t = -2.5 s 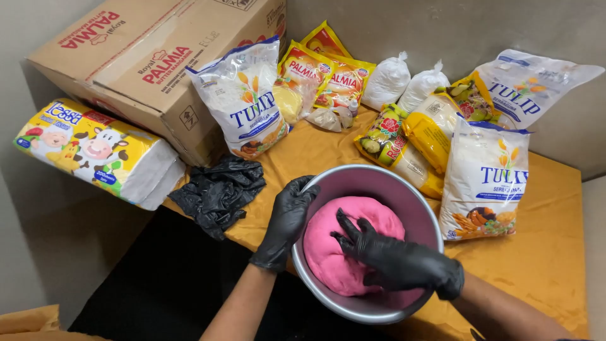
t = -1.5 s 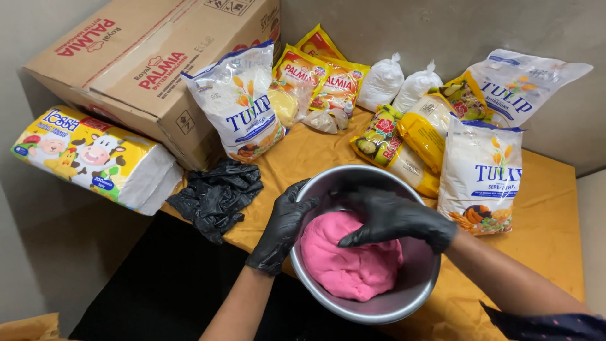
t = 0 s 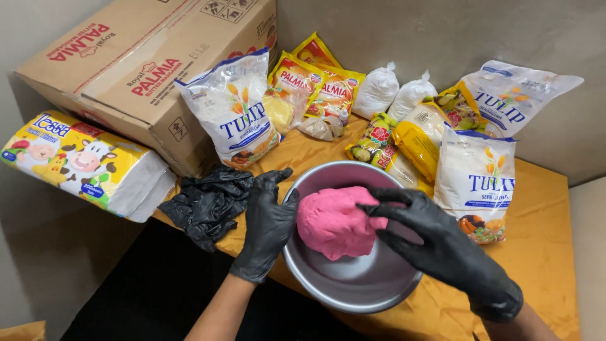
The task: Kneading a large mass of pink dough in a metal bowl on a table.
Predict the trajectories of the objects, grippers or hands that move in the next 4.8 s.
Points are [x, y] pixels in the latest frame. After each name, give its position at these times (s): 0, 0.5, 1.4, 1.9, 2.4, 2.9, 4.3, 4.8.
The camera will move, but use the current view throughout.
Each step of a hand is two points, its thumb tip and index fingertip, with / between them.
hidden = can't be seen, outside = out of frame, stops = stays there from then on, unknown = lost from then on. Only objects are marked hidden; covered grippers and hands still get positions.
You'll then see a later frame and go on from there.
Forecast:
pink dough: [339, 222] [341, 217] [338, 233] [341, 240] [340, 246] [360, 246] [340, 225] [338, 238]
left hand: [293, 189]/[289, 170] [351, 242]/[342, 229] [307, 178]/[307, 166] [299, 188]/[304, 174] [309, 184]/[312, 172] [298, 205]/[307, 171] [364, 241]/[353, 228] [313, 181]/[310, 176]
right hand: [379, 233]/[365, 216] [366, 232]/[359, 226] [314, 216]/[320, 189] [363, 278]/[341, 253] [309, 283]/[301, 225] [366, 231]/[387, 222] [351, 247]/[333, 180] [346, 236]/[342, 226]

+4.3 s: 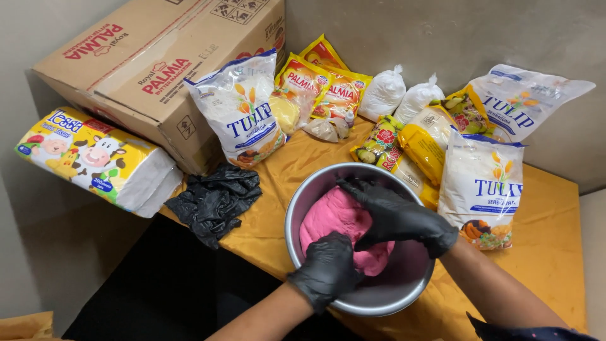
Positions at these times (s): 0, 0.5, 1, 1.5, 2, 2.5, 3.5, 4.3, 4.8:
pink dough: [343, 227] [340, 240] [341, 234] [352, 243] [352, 249] [370, 239] [347, 234] [351, 222] [343, 239]
metal mixing bowl: [360, 239] [362, 240] [360, 239] [364, 239] [363, 240] [366, 239] [364, 226] stops
left hand: [367, 245]/[355, 231] [317, 183]/[315, 179] [318, 175]/[318, 173] [310, 185]/[311, 179] [319, 182]/[316, 177] [306, 208]/[316, 175] [311, 198]/[313, 189] [364, 246]/[353, 245] [314, 178]/[313, 159]
right hand: [353, 250]/[337, 183] [348, 238]/[345, 229] [360, 272]/[338, 244] [343, 260]/[334, 235] [326, 259]/[319, 208] [359, 242]/[367, 216] [374, 259]/[361, 232] [360, 245]/[366, 246] [326, 238]/[327, 196]

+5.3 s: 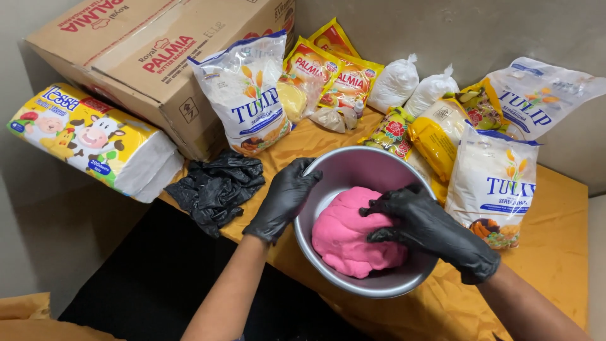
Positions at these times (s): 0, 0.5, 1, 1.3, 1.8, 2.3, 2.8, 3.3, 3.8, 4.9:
pink dough: [356, 233] [363, 229] [387, 219] [391, 203] [344, 216] [354, 215] [355, 224] [341, 239] [352, 234] [355, 234]
left hand: [324, 172]/[322, 161] [310, 198]/[312, 163] [303, 194]/[315, 157] [306, 192]/[318, 157] [308, 189]/[309, 160] [364, 235]/[352, 229] [365, 216]/[366, 205] [325, 172]/[326, 164] [320, 170]/[318, 169] [321, 181]/[324, 164]
right hand: [367, 247]/[366, 217] [358, 239]/[361, 215] [387, 195]/[410, 189] [398, 170]/[419, 173] [386, 256]/[360, 216] [401, 226]/[393, 220] [374, 236]/[370, 232] [337, 237]/[331, 210] [359, 234]/[369, 227] [373, 265]/[355, 213]

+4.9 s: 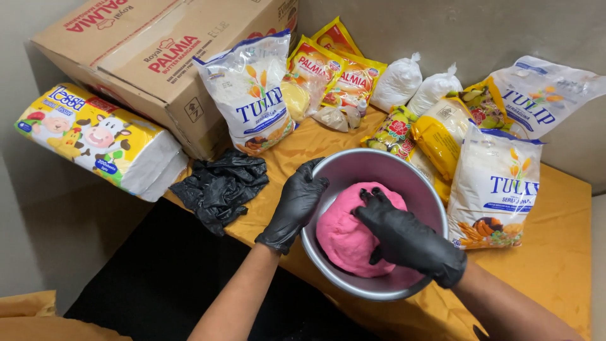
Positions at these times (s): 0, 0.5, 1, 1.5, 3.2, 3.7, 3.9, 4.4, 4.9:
pink dough: [358, 230] [364, 224] [387, 208] [356, 211] [359, 236] [364, 240] [375, 231] [399, 210] [368, 212]
metal mixing bowl: [374, 224] [372, 223] [374, 226] [376, 222] [378, 228] [378, 227] [379, 230] [387, 225] [379, 225]
left hand: [325, 178]/[328, 161] [320, 189]/[325, 156] [309, 189]/[323, 155] [314, 184]/[318, 154] [329, 167]/[330, 160] [337, 165]/[340, 165] [331, 180]/[339, 165] [323, 186]/[339, 153] [322, 180]/[327, 147]
right hand: [376, 261]/[358, 210] [348, 265]/[323, 235] [403, 187]/[433, 200] [380, 214]/[382, 181] [351, 243]/[342, 219] [383, 278]/[350, 224] [345, 256]/[328, 247] [393, 195]/[423, 192] [391, 213]/[387, 182]

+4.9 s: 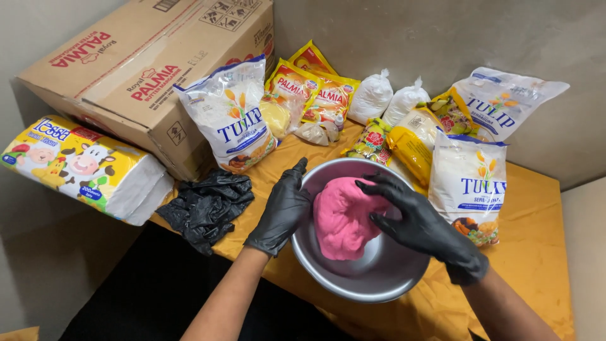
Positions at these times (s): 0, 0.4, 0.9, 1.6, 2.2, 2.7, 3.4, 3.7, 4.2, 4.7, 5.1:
pink dough: [347, 217] [349, 223] [340, 228] [335, 237] [339, 243] [350, 242] [355, 229] [377, 207] [336, 233] [350, 236] [351, 230]
left hand: [303, 190]/[307, 159] [351, 228]/[346, 212] [358, 260]/[346, 253] [310, 171]/[315, 158] [319, 176]/[321, 167] [312, 183]/[320, 177] [295, 215]/[297, 181] [296, 212]/[302, 173] [299, 195]/[296, 173] [380, 243]/[375, 229] [369, 254]/[344, 255]
right hand: [368, 217]/[361, 188] [365, 252]/[357, 256] [370, 251]/[374, 256] [352, 238]/[345, 234] [312, 252]/[308, 210] [374, 268]/[365, 237] [342, 225]/[343, 206] [372, 208]/[400, 180] [368, 248]/[353, 226] [391, 235]/[381, 222] [359, 250]/[381, 250]

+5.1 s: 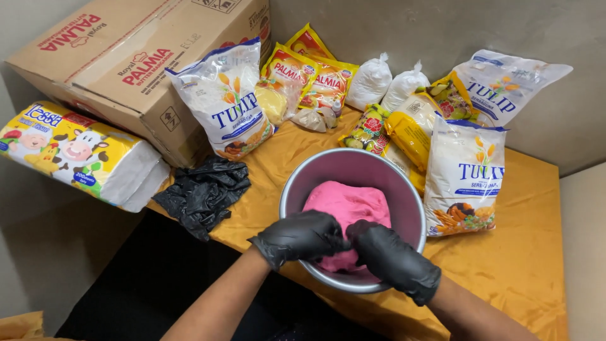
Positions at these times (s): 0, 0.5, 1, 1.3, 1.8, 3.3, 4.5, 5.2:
pink dough: [347, 220] [343, 225] [341, 227] [342, 238] [347, 234] [339, 212] [338, 226] [339, 234]
left hand: [363, 242]/[339, 244] [382, 258]/[369, 234] [305, 163]/[298, 156] [312, 174]/[312, 164] [307, 162]/[306, 160] [303, 178]/[301, 155] [313, 179]/[305, 162] [300, 167]/[299, 162]
right hand: [355, 239]/[377, 240] [364, 224]/[355, 207] [334, 192]/[334, 184] [324, 234]/[315, 210] [347, 223]/[352, 198] [371, 233]/[351, 204] [335, 205]/[341, 184] [321, 219]/[325, 192]

